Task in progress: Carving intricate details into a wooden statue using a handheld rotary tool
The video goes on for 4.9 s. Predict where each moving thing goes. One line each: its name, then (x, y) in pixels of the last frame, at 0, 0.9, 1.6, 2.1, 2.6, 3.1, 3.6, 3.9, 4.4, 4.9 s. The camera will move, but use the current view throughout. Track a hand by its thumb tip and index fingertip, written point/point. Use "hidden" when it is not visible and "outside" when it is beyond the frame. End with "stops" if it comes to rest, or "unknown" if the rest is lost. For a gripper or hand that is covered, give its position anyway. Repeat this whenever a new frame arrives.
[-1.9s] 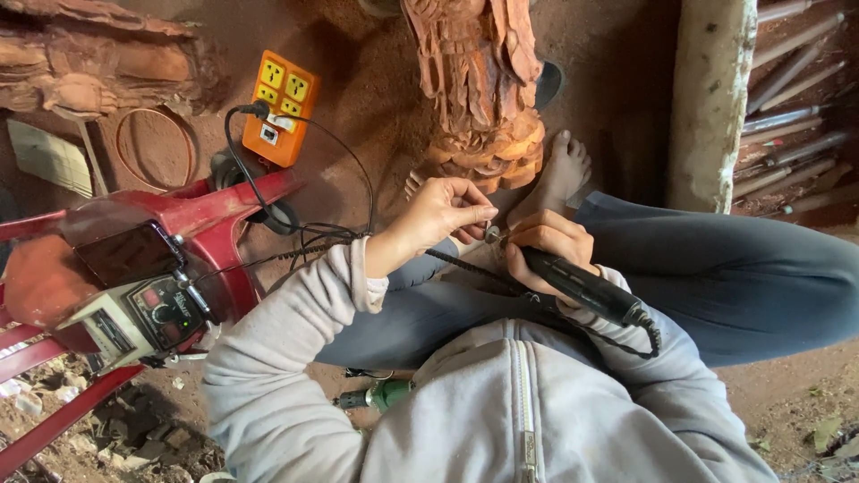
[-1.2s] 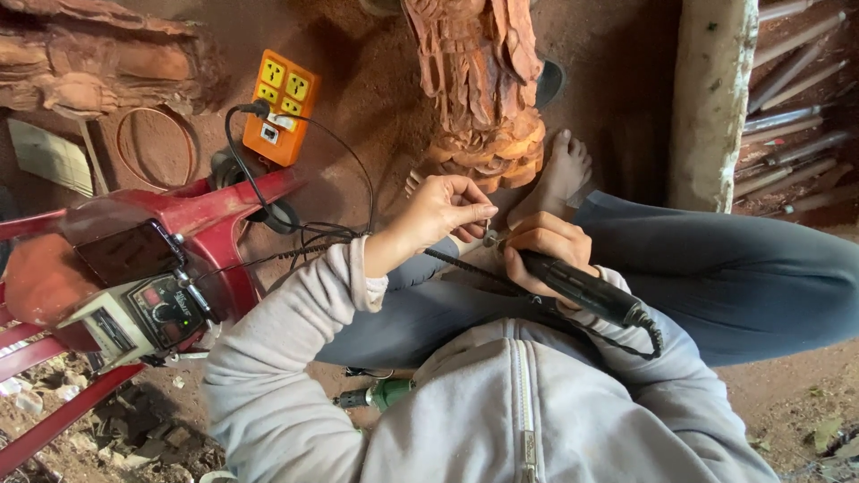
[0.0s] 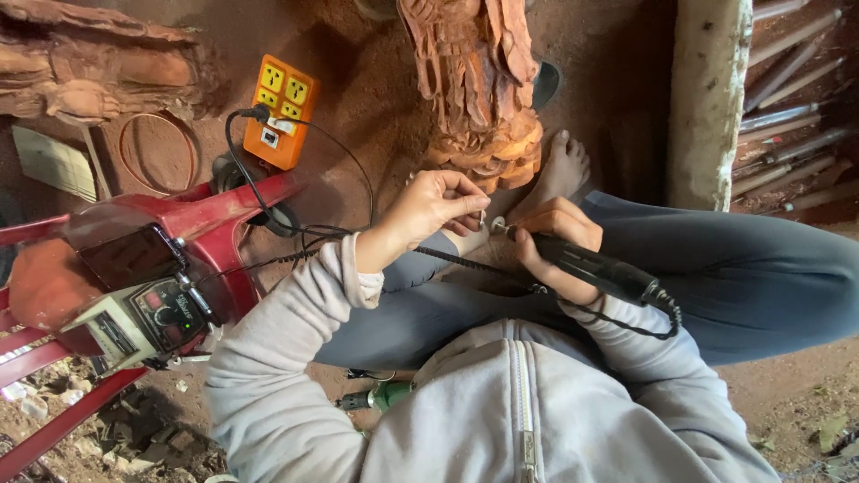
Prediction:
black rotary tool handpiece: (591, 267) (578, 273) (582, 270) (573, 282) (580, 272) (577, 273) (581, 273) (581, 273) (586, 270) (572, 281)
right hand: (516, 226)/(523, 233) (505, 232)/(510, 240) (505, 228)/(513, 234) (501, 238)/(509, 245) (507, 225)/(513, 234) (504, 231)/(509, 240) (505, 235)/(513, 239) (504, 235)/(510, 241) (508, 227)/(514, 235) (504, 235)/(509, 244)

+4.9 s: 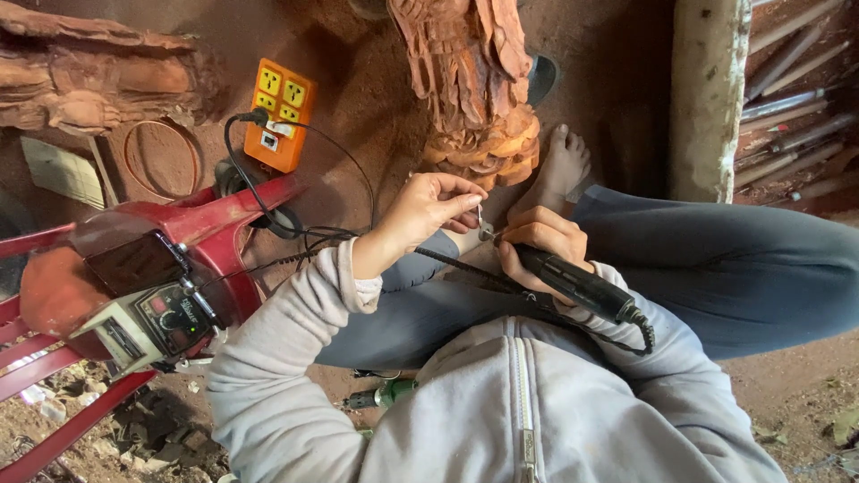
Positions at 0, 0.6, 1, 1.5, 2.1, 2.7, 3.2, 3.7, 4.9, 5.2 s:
black rotary tool handpiece: (570, 280) (573, 276) (572, 279) (584, 268) (573, 279) (567, 285) (575, 270) (574, 271) (568, 279) (567, 279)

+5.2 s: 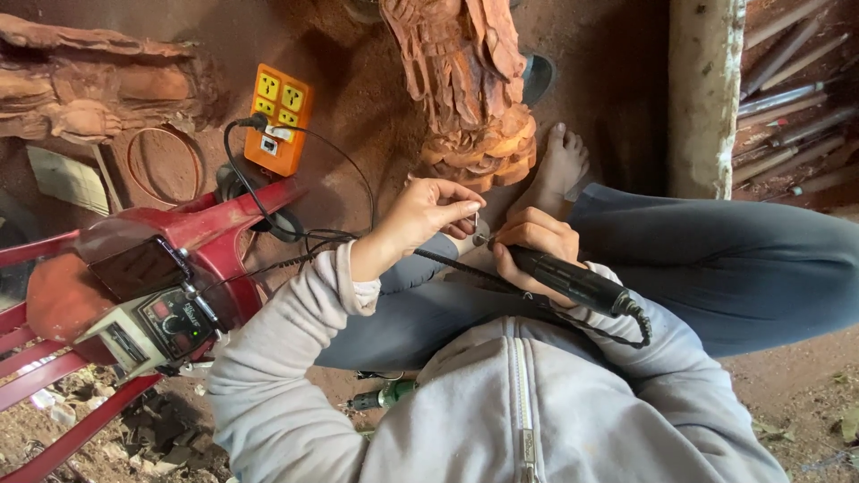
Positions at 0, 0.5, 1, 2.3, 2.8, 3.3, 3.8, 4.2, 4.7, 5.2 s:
black rotary tool handpiece: (566, 278) (571, 274) (583, 265) (570, 270) stops
right hand: (492, 240)/(500, 247) (495, 237)/(503, 244) (506, 221)/(509, 230) (496, 230)/(506, 239) stops

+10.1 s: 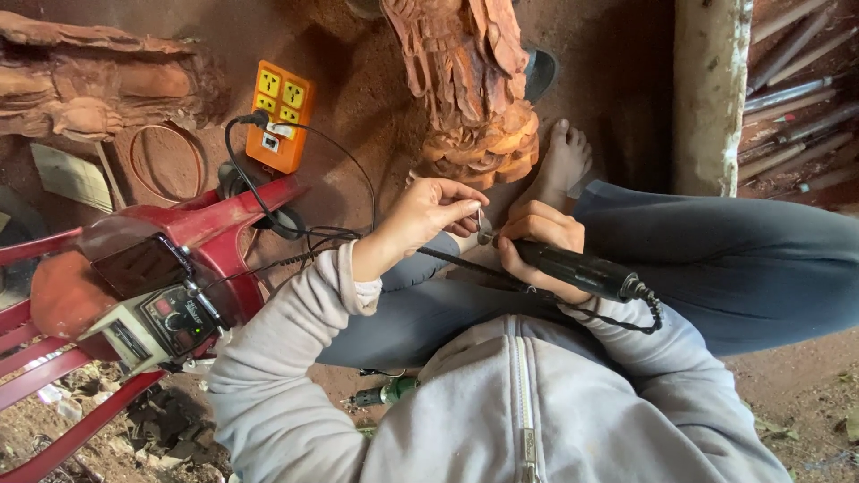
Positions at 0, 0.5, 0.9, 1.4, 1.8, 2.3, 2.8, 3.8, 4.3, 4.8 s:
black rotary tool handpiece: (573, 268) (580, 254) (576, 261) (556, 236) (543, 239) (563, 240) (581, 273) (594, 259) (585, 267) (585, 265)
left hand: (477, 204)/(483, 199) (478, 208)/(484, 200) (477, 209)/(483, 201) (466, 187)/(475, 182) (479, 198)/(486, 193) (476, 193)/(473, 187) (478, 201)/(474, 194) (475, 199)/(475, 191) (475, 199)/(475, 192) (478, 207)/(477, 200)
right hand: (496, 234)/(506, 242) (507, 219)/(513, 226) (498, 229)/(509, 240) (497, 221)/(501, 222) (487, 224)/(488, 227) (500, 219)/(503, 227) (502, 235)/(509, 241) (512, 221)/(517, 228) (503, 228)/(510, 238) (505, 230)/(510, 237)

